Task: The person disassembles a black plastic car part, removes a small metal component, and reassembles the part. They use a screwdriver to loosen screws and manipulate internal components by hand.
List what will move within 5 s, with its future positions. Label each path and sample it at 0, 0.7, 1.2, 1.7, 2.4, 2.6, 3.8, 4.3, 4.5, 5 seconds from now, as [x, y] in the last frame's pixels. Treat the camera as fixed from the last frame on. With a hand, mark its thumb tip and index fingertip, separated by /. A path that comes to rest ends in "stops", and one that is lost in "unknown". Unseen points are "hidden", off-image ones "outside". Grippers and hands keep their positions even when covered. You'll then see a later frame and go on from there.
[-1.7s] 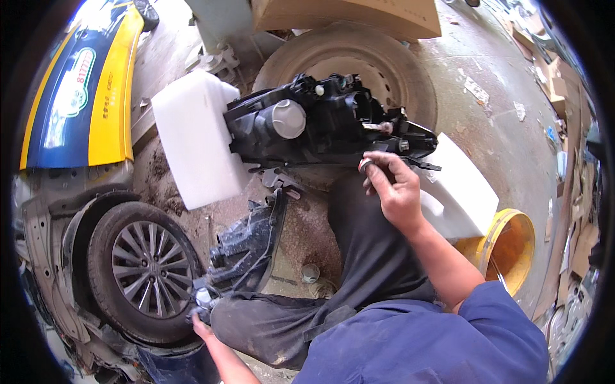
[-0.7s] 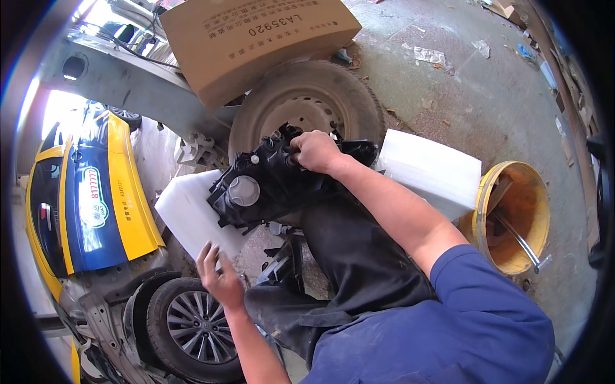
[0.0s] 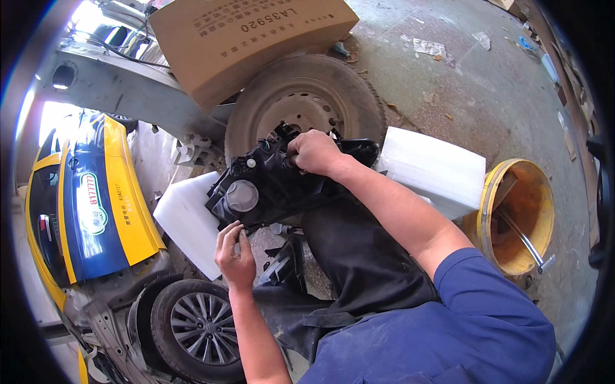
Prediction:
left hand: [242, 233]/[241, 227] [254, 241]/[253, 234] [262, 255]/[260, 249] [267, 261]/[266, 256] [275, 264]/[274, 258] [270, 254]/[269, 248] [262, 201]/[232, 177] stops

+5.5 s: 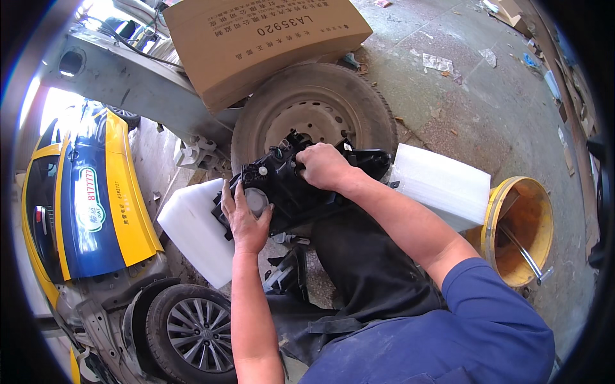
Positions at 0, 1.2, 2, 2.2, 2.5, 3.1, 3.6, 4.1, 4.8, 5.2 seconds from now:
left hand: [268, 208]/[240, 182] [268, 204]/[240, 179] [267, 197]/[240, 171] stops

